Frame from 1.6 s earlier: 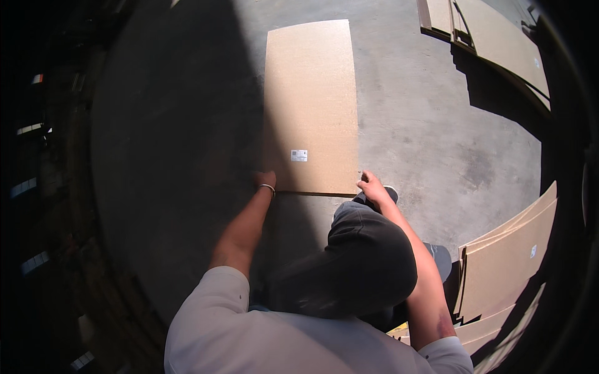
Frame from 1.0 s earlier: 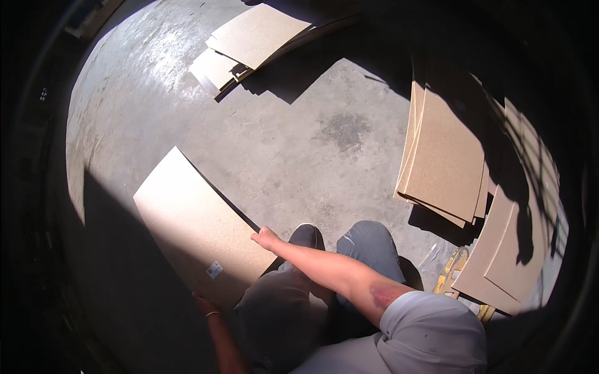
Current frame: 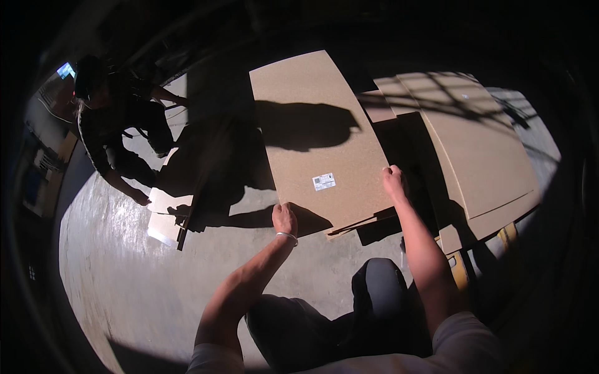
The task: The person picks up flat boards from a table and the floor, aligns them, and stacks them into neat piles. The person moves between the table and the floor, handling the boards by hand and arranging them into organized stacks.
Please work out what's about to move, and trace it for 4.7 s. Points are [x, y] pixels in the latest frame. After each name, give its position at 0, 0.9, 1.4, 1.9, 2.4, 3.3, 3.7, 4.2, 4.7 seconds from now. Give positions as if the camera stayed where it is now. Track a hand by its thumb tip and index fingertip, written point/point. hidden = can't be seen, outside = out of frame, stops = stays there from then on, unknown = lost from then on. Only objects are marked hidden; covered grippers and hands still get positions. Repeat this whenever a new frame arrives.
tan fiberboard with white label: [316, 138] [344, 156] [342, 159] [342, 157] [352, 161] [350, 163] [341, 162] [344, 159] [350, 161]
left hand: [286, 203]/[288, 210] [332, 203]/[326, 209] [329, 213]/[327, 219] [329, 212]/[324, 217] [314, 190]/[298, 192] [320, 185]/[303, 182] [315, 186]/[304, 181] [317, 186]/[306, 174] [325, 180]/[312, 173]
right hand: [383, 167]/[386, 173] [399, 192]/[403, 188] [407, 169]/[414, 171] [398, 181]/[408, 187] [399, 180]/[408, 175] [377, 135]/[387, 137] [364, 132]/[375, 128] [401, 198]/[408, 190] [404, 211]/[411, 206]

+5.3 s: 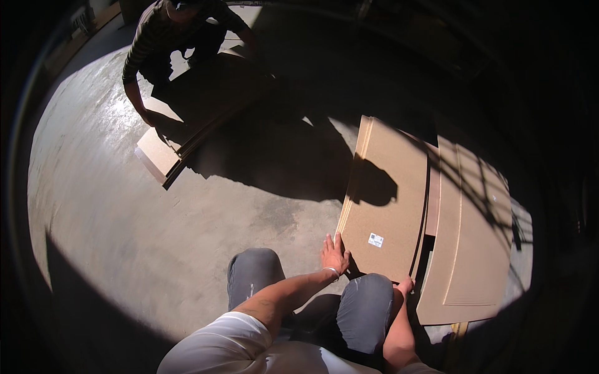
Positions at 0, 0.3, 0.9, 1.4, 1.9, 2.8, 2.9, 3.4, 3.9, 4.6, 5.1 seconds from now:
left hand: [348, 251]/[337, 233] [352, 255]/[348, 235] [353, 253]/[336, 236] [350, 250]/[329, 232] [346, 250]/[333, 247] [356, 229]/[354, 222] [353, 227]/[351, 220] [357, 234]/[355, 226] [353, 236]/[351, 227] stops
right hand: [408, 274]/[409, 274] [407, 267]/[417, 272] [405, 267]/[412, 272] [399, 266]/[406, 272] [396, 262]/[392, 267] unknown

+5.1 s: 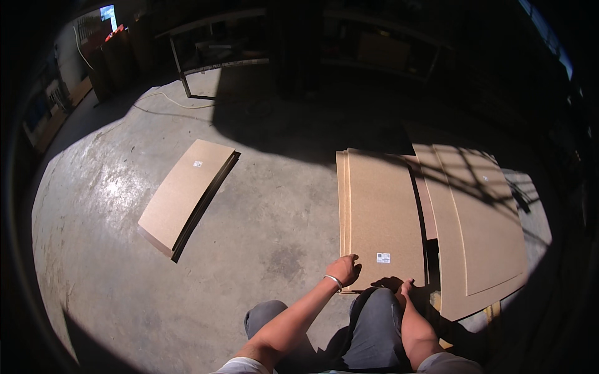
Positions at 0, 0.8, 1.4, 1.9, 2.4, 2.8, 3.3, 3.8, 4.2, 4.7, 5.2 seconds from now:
left hand: [359, 265]/[354, 258] [361, 264]/[357, 256] [362, 264]/[357, 256] [363, 264]/[359, 256] [364, 265]/[358, 256] [364, 264]/[358, 256] [365, 264]/[360, 255] [368, 264]/[363, 258] [343, 251]/[334, 259] [354, 264]/[346, 270] [342, 258]/[329, 267]

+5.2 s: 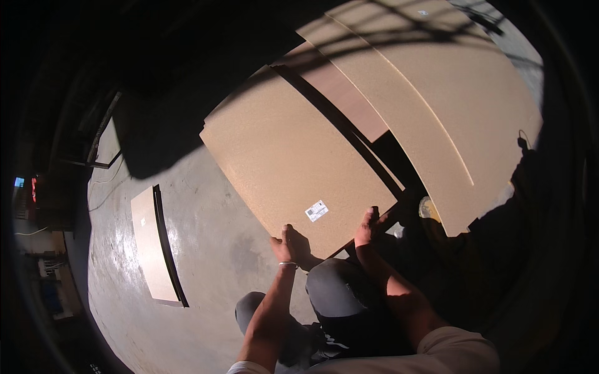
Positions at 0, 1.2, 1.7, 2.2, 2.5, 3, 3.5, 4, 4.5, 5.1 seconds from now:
tan fiberboard with white label: [290, 161] [270, 161] stops
tan fiberboard with white label: [153, 245] [153, 245] [153, 245] [158, 251] [158, 250] [158, 247] [152, 249] [161, 251] [166, 240] [181, 217]
brown wood-grain board with tan labeled back: hidden [174, 300] [174, 300] [175, 298] [173, 298] [176, 296] [169, 297] [183, 304] [196, 288] [224, 282]
left hand: [285, 225]/[282, 238] [300, 227]/[283, 211] [191, 295]/[190, 303] [191, 289]/[194, 300] [185, 287]/[194, 305] [181, 292]/[197, 297] [182, 282]/[186, 283] [190, 281]/[196, 280] [170, 279]/[184, 283] [192, 271]/[206, 280]
right hand: [369, 210]/[371, 210] [366, 207]/[391, 188] [328, 244]/[335, 218] [349, 242]/[347, 211] [309, 248]/[302, 218] [299, 256]/[299, 230] [265, 265]/[267, 247] [184, 257]/[199, 255] [185, 249]/[200, 241] [216, 225]/[232, 223]

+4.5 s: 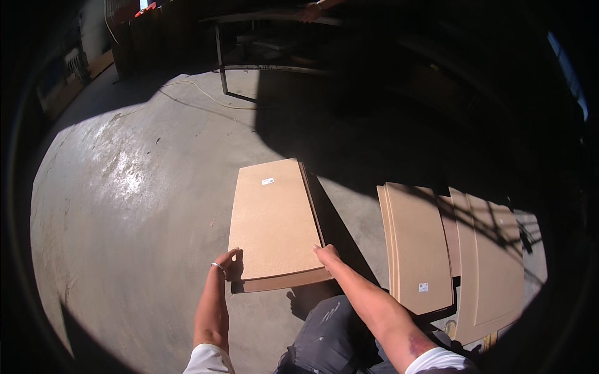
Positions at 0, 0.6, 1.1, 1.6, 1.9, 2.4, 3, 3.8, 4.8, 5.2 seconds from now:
tan fiberboard with white label: [273, 217] [331, 222] [405, 244] [419, 251] [419, 249] [420, 250] [414, 250] [389, 259] [362, 241] [324, 239]
brown wood-grain board with tan labeled back: [283, 281] [346, 297] [413, 314] [424, 316] [421, 316] [421, 316] [421, 316] [421, 316] [431, 268] [438, 265]
left hand: [238, 247]/[238, 260] [290, 265]/[283, 281] [379, 282]/[365, 287] [395, 306]/[388, 299] [400, 300]/[393, 296] [397, 301]/[392, 295] [383, 301]/[379, 296] [330, 281]/[330, 291] [336, 257]/[335, 261] [298, 247]/[295, 249]
right hand: [314, 246]/[324, 251] [379, 256]/[382, 263] [440, 288]/[438, 294] [444, 296]/[453, 294] [446, 294]/[454, 294] [444, 295]/[453, 294] [440, 295]/[446, 297] [417, 306]/[423, 298] [419, 315]/[412, 320] [436, 318]/[435, 319]

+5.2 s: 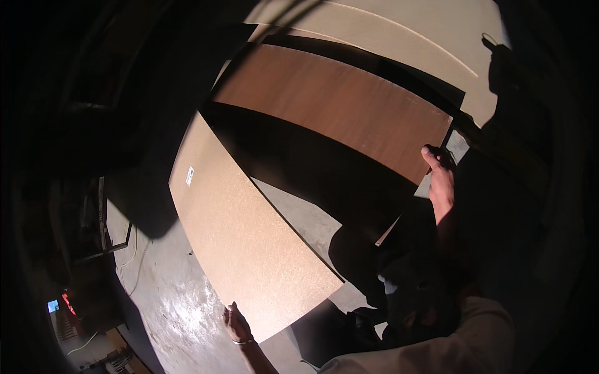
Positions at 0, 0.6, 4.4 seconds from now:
brown wood-grain board with tan labeled back: [332, 105] [319, 139] [146, 36]
left hand: [226, 305]/[229, 304] [245, 306]/[246, 303] [264, 294]/[265, 302]
right hand: [425, 151]/[427, 148] [472, 152]/[472, 105] unknown

